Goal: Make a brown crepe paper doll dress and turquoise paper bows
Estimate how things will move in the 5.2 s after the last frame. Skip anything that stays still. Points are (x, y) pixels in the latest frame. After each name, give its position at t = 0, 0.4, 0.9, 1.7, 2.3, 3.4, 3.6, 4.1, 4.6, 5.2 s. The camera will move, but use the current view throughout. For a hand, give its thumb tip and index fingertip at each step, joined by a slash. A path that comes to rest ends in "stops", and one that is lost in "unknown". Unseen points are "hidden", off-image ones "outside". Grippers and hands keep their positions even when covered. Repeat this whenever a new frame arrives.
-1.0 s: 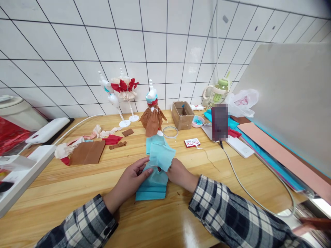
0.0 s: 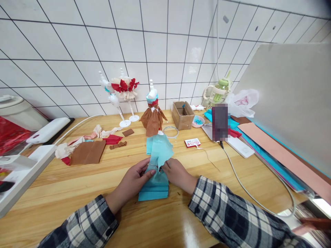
folded turquoise crepe paper strip: (154, 189) (154, 190) (151, 187) (153, 191) (117, 150) stops
turquoise crepe paper square: (161, 153) (157, 155) (157, 151) (162, 154) (106, 137) (146, 150) (140, 152) stops
black thread snips: (161, 169) (159, 168) (158, 164) (159, 169) (166, 150) (159, 156) (164, 153) (147, 149) (150, 155) (149, 158)
left hand: (156, 171)/(158, 158) (157, 172)/(159, 159) (153, 167)/(155, 155) (157, 171)/(161, 160) (117, 150)/(118, 151) (133, 165)/(141, 158) (141, 171)/(147, 161) (141, 166)/(145, 163) (138, 164)/(140, 161) (144, 165)/(145, 154)
right hand: (161, 163)/(159, 171) (159, 160)/(160, 171) (161, 161)/(158, 170) (161, 162)/(159, 171) (169, 149)/(168, 154) (163, 158)/(158, 150) (165, 156)/(163, 143) (153, 152)/(148, 142) (166, 152)/(163, 146) (159, 152)/(156, 155)

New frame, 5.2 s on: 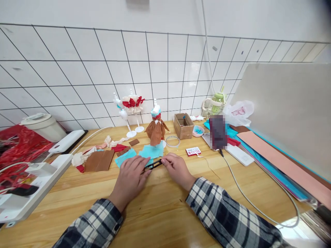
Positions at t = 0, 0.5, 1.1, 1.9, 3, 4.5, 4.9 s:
black thread snips: (154, 165) (153, 165) (153, 170) (146, 163) (150, 163) stops
left hand: (149, 171)/(150, 161) (151, 170)/(151, 181) (153, 171)/(152, 181) (144, 166)/(143, 174) (148, 168)/(147, 175) stops
right hand: (163, 159)/(160, 162) (163, 160)/(159, 158) (155, 172)/(155, 172) (166, 155)/(163, 157) (178, 147)/(178, 157) (187, 123)/(187, 118) (189, 121)/(187, 118)

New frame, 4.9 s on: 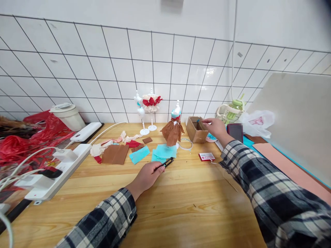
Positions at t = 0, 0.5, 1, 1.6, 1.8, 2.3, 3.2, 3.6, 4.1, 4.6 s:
black thread snips: (165, 164) (170, 167) (175, 179) (187, 167) (185, 165) (182, 159) stops
thin white thread spool: (204, 123) (218, 145) (222, 166) (229, 170) (224, 170) (216, 175) (213, 171) stops
left hand: (164, 167)/(163, 174) (165, 170)/(164, 175) (171, 178)/(167, 182) (185, 172)/(186, 167) (195, 172)/(195, 165) (214, 169)/(214, 171) (213, 179)/(214, 179) (213, 179)/(214, 180) (213, 179)/(213, 180) (212, 175)/(213, 176)
right hand: (205, 124)/(203, 122) (215, 138)/(216, 139) (223, 163)/(221, 168) (229, 171)/(226, 166) (226, 173)/(221, 167) (220, 174)/(214, 169) (201, 130)/(201, 131) (204, 131)/(200, 131) (206, 135)/(200, 122) (213, 163)/(208, 161)

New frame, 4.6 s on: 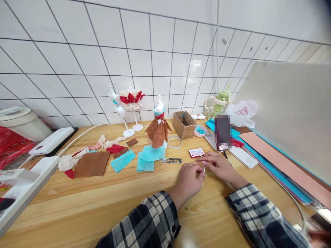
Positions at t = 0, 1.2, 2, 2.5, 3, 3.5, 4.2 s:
thin white thread spool: (204, 172) (183, 175) (158, 167) (159, 168) (167, 164) (162, 175) (156, 169)
left hand: (203, 174)/(204, 175) (173, 176)/(178, 172) (142, 165)/(152, 164) (144, 168)/(154, 166) (158, 175)/(159, 175) (161, 179)/(165, 181) (158, 177)/(162, 177)
right hand: (203, 162)/(198, 160) (209, 159)/(203, 149) (168, 172)/(162, 168) (168, 173)/(163, 170) (171, 163)/(172, 164) (164, 172)/(163, 174) (162, 178)/(158, 177)

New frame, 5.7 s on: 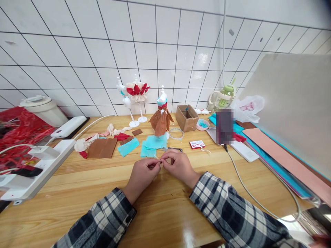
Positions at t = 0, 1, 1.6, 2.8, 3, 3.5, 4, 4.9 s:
thin white thread spool: (158, 158) (157, 154) (158, 154) (160, 154) (167, 155) (169, 151) (186, 129) (189, 114)
left hand: (159, 163)/(162, 166) (158, 161)/(160, 162) (158, 161)/(162, 165) (162, 164)/(163, 163) (161, 165)/(162, 168) (155, 160)/(154, 164) (155, 158)/(155, 162) (162, 163)/(161, 166)
right hand: (163, 160)/(160, 162) (161, 162)/(157, 161) (161, 163)/(157, 161) (164, 160)/(164, 162) (169, 153)/(169, 154) (176, 149)/(178, 150) (193, 124)/(190, 124) (189, 115)/(190, 116)

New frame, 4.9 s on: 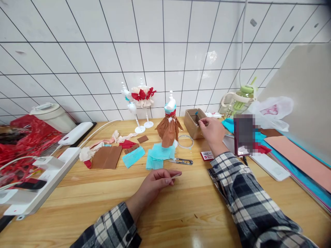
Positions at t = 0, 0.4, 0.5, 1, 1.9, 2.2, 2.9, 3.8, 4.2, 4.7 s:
left hand: (171, 181)/(170, 185) (170, 179)/(169, 183) (170, 178)/(168, 182) (169, 182)/(169, 184) (192, 182)/(191, 179) (191, 182)/(191, 181) (189, 183)/(190, 181) (190, 183)/(189, 182) (189, 183)/(189, 181) (188, 174)/(188, 166)
right hand: (201, 121)/(202, 122) (204, 119)/(202, 115) (198, 125)/(195, 120) (172, 185)/(168, 179) (196, 163)/(194, 163) (196, 164)/(194, 163) (201, 164)/(191, 161) (207, 164)/(199, 163) (207, 165)/(201, 164) (197, 169)/(193, 170)

